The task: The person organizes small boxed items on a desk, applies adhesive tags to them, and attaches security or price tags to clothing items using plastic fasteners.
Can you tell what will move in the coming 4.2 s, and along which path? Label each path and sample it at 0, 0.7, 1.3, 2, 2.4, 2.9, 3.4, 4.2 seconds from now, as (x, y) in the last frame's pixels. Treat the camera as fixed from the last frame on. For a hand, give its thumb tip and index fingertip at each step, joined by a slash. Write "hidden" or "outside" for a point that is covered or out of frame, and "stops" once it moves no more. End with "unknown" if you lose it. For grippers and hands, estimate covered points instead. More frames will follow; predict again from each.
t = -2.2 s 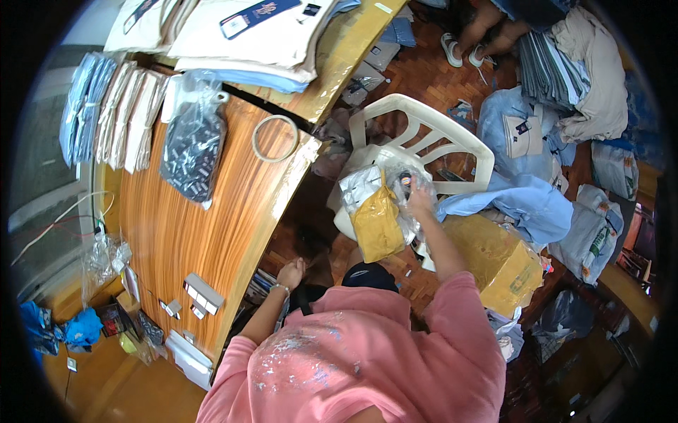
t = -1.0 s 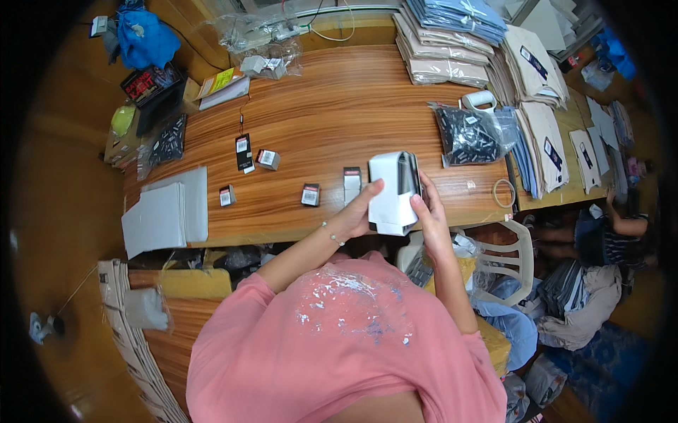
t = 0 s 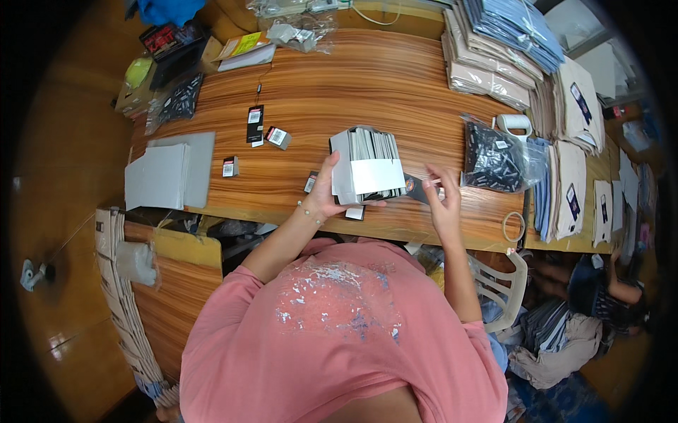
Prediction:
bundle of tags in white paper wrap: (367, 165) (424, 155) (420, 142) (414, 141) stops
left hand: (334, 147)/(374, 150) (412, 137)/(406, 121) (416, 128)/(405, 95) (415, 130)/(407, 124) (419, 136)/(407, 120) (420, 141)/(409, 121) (410, 131)/(405, 121) (402, 127)/(402, 121)
right hand: (420, 187)/(422, 169) (449, 172)/(428, 150) (435, 146)/(426, 139) (420, 150)/(428, 144) (420, 147)/(427, 141) (433, 150)/(436, 149) (428, 132)/(430, 134) (427, 134)/(433, 133)

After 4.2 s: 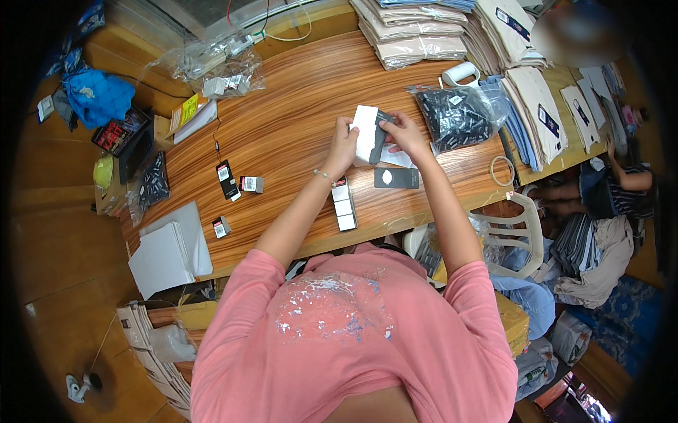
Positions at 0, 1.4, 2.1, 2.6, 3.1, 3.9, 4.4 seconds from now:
bundle of tags in white paper wrap: (370, 135) (377, 140) (391, 138) (180, 129) (182, 169) (170, 170) (170, 170)
clear bag with yellow packet: hidden hidden hidden (398, 257) (398, 257) (467, 256) (453, 247)
left hand: (356, 127)/(354, 122) (377, 143)/(375, 139) (393, 143)/(373, 124) (167, 139)/(181, 125) (177, 172)/(181, 170) (296, 178)/(301, 150) (377, 238)/(375, 237)
right hand: (381, 123)/(386, 119) (384, 125)/(376, 134) (399, 123)/(384, 125) (411, 108)/(392, 100) (477, 191)/(481, 183) (447, 251)/(454, 246) (427, 292)/(431, 289)

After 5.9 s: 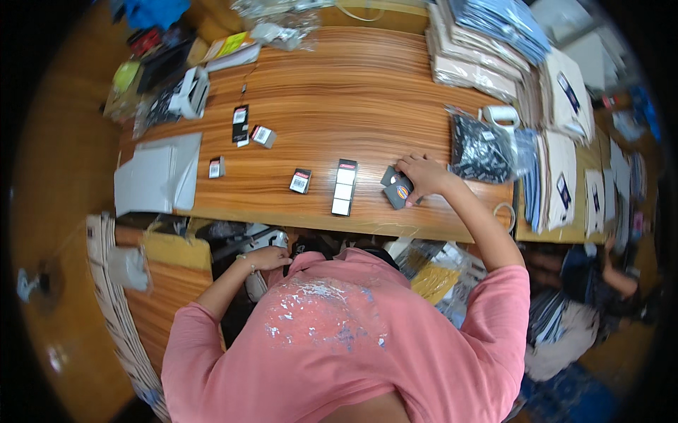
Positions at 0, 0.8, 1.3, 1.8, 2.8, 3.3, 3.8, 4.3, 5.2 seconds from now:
stack of dark logo tags: (398, 188) (410, 197) (411, 180) (418, 167) (409, 184) (382, 177) (325, 165) (336, 176) (334, 175)
stack of long white label tags: (344, 187) (344, 187) (344, 187) (360, 183) (288, 171) stops
stack of small barcode tags: (301, 181) (301, 181) (301, 181) (301, 181) (309, 181) (306, 188) (272, 187) (256, 189) (370, 185)
left hand: (291, 263)/(289, 256) (407, 216)/(410, 206) (366, 209)/(359, 176) (359, 190)/(351, 171) (309, 197)/(317, 164) (305, 193)/(302, 171) (282, 199)/(278, 171) (265, 202)/(263, 187) (322, 172)/(301, 125)
right hand: (412, 204)/(400, 171) (403, 205)/(430, 194) (406, 191)/(426, 169) (417, 181)/(432, 151) (419, 181)/(412, 170) (391, 171)/(379, 166) (328, 160)/(326, 148) (332, 175)/(353, 158) (374, 189)/(383, 172)

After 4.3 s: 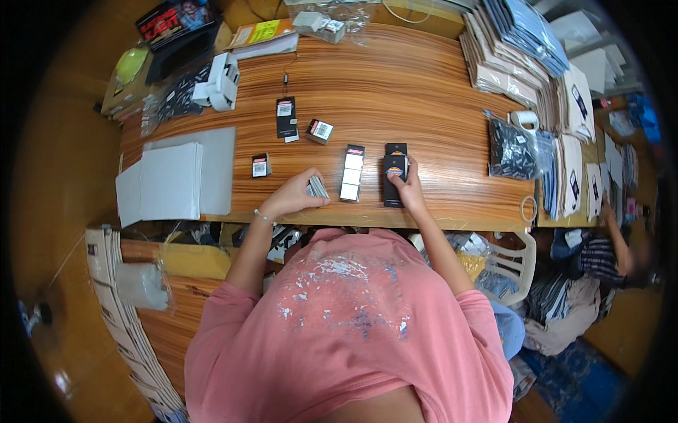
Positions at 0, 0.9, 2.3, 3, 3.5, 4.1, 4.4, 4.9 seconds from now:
stack of dark logo tags: (395, 174) (413, 175) stops
stack of small barcode tags: (317, 188) (427, 183) (435, 181) stops
black string fastener: hidden hidden hidden hidden (558, 202) (472, 207) (464, 202) (455, 176)
left hand: (327, 202)/(321, 185) (397, 171)/(382, 123) (399, 185)/(403, 155) (381, 181)/(386, 158) (398, 188)/(407, 171) (466, 210)/(466, 209) (441, 195)/(436, 194) (454, 189)/(451, 184)
right hand: (389, 173)/(405, 156) (424, 187)/(431, 170) (526, 181)/(525, 182) (532, 186)/(529, 188) (556, 203)/(561, 202) (477, 211)/(475, 205) (470, 208)/(468, 206) (449, 192)/(446, 171)

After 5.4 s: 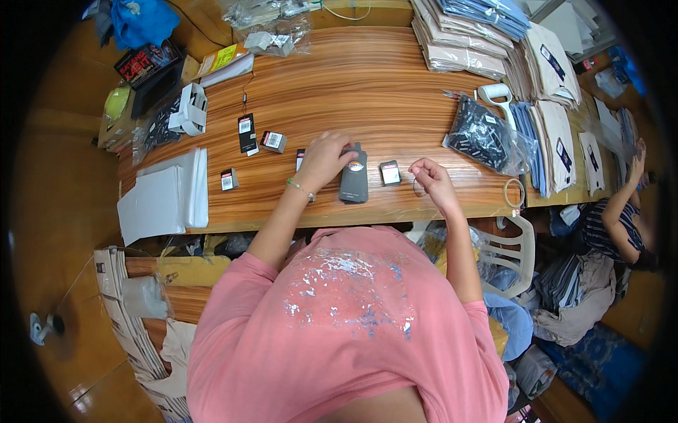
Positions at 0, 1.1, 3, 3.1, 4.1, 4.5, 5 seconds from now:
black string fastener: (416, 180) (410, 186) (406, 192) (406, 193) (404, 192) (390, 192) (381, 196)
single small barcode tag: hidden (391, 169) hidden hidden (389, 206) hidden hidden
left hand: (358, 157)/(350, 148) (392, 171)/(386, 160) (393, 199)/(396, 196) (393, 201)/(396, 198) (354, 172)/(350, 150) (347, 165)/(344, 148) (345, 162)/(339, 151)
right hand: (413, 170)/(411, 173) (410, 176)/(407, 175) (408, 185)/(404, 189) (408, 185)/(405, 189) (406, 187)/(403, 185) (393, 188)/(390, 181) (382, 189)/(379, 187)

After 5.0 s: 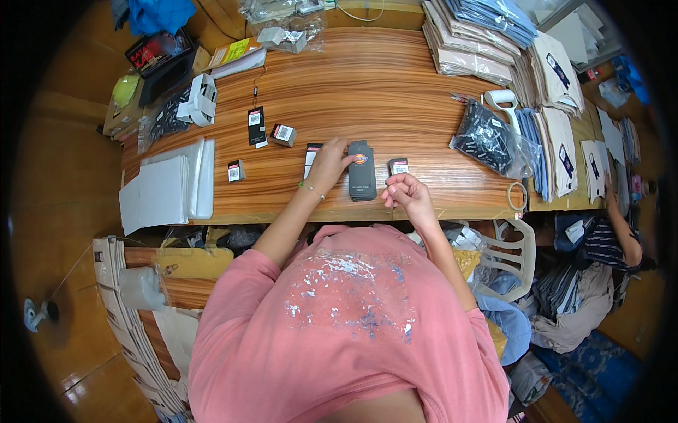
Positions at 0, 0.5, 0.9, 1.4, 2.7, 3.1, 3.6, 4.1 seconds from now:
black string fastener: (390, 192) (399, 182) (412, 183) (416, 196) (398, 188) (390, 177) (402, 179) (412, 186)
single dark logo tag: (361, 173) (386, 190) (389, 180) (393, 167) (406, 206) hidden hidden hidden
single long white label tag: hidden hidden hidden hidden (315, 167) (374, 192) (390, 187) (372, 157)
left hand: (355, 158)/(349, 147) (391, 182)/(385, 173) (403, 192)/(401, 186) (398, 203)/(407, 199) (315, 158)/(311, 145) (377, 180)/(378, 168) (393, 188)/(397, 175) (397, 195)/(407, 190)
right hand: (391, 185)/(388, 184) (401, 178)/(402, 181) (414, 184)/(413, 178) (417, 194)/(415, 192) (398, 184)/(397, 184) (391, 177)/(395, 181) (406, 179)/(408, 179) (417, 181)/(413, 181)

